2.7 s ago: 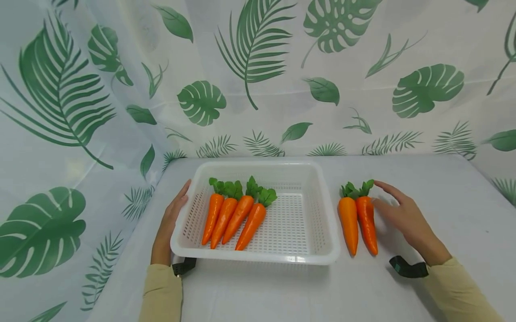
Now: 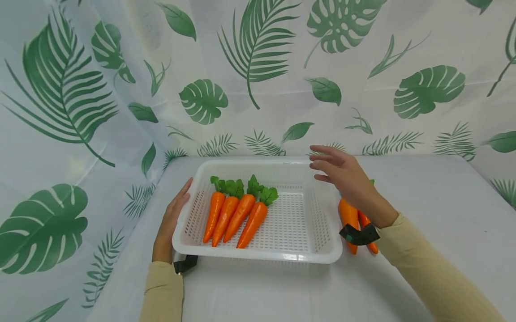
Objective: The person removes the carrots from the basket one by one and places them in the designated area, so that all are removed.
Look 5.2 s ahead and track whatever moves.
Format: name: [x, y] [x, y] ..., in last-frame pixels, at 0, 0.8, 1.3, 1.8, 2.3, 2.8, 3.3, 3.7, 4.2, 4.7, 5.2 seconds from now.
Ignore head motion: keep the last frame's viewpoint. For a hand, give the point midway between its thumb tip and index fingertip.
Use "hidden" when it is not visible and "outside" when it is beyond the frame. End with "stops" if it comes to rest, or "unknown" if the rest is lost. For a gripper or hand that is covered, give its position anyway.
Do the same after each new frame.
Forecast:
right hand: [321, 154] [295, 169] [283, 179] [275, 191] [272, 197] [269, 204] [265, 203] [261, 204] stops

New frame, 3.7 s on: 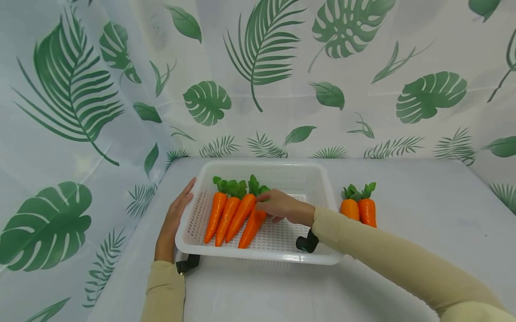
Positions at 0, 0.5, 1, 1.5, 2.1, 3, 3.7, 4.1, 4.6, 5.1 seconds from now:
orange toy carrot with green leaves: [254, 224] [254, 224] [255, 222] [260, 220] [258, 220] [258, 213] [258, 206] [258, 203] [258, 200] [259, 199]
right hand: [263, 205] [264, 205] [264, 205] [264, 203] [263, 202] [264, 196] [264, 188] [264, 185] [263, 181] [263, 180]

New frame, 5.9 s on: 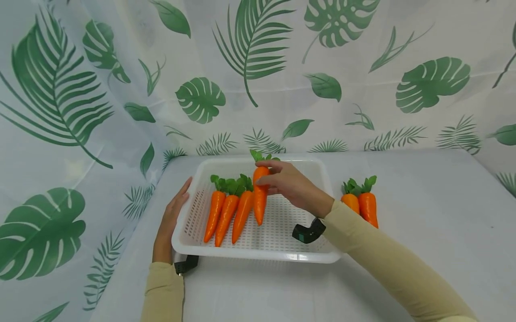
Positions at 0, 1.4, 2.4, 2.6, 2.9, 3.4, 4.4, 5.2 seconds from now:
orange toy carrot with green leaves: [260, 193] [298, 192] [335, 192] [343, 193] [352, 197] [371, 202] [390, 208] [395, 213]
right hand: [264, 173] [302, 171] [336, 166] [343, 166] [352, 170] [371, 174] [388, 182] [397, 189]

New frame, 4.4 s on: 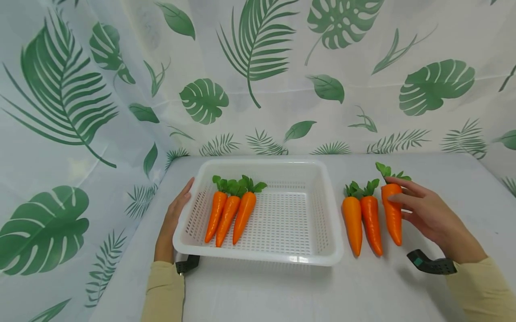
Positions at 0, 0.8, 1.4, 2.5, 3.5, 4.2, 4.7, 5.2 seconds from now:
orange toy carrot with green leaves: [393, 212] [397, 216] [391, 218] [383, 219] [383, 219] [377, 212] stops
right hand: [391, 185] [400, 192] [400, 195] [397, 198] [400, 194] [414, 185] [413, 179] [390, 171]

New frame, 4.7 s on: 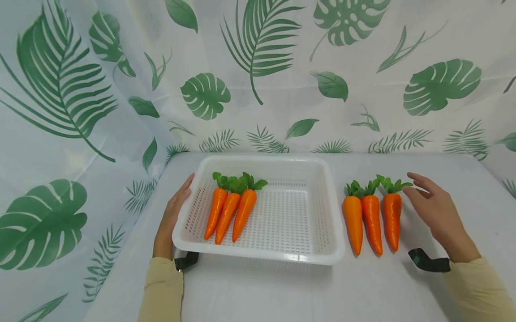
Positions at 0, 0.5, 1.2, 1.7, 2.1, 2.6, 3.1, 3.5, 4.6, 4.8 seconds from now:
right hand: [415, 179] [392, 171] [341, 160] [322, 157] [309, 156] [294, 160] [280, 167] [273, 172] [258, 182] [258, 184]

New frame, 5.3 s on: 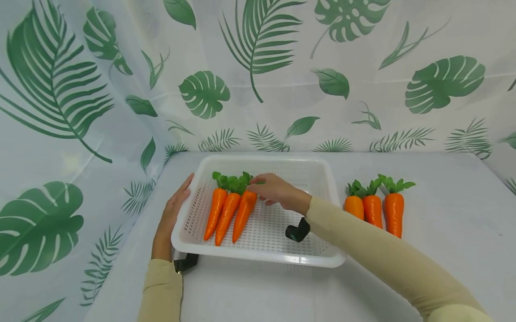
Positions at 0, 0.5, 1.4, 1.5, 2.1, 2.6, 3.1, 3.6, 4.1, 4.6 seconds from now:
orange toy carrot with green leaves: [244, 214] [244, 214] [247, 218] [247, 218] [247, 212] [243, 209] [245, 204] [247, 200] [250, 200] [255, 201]

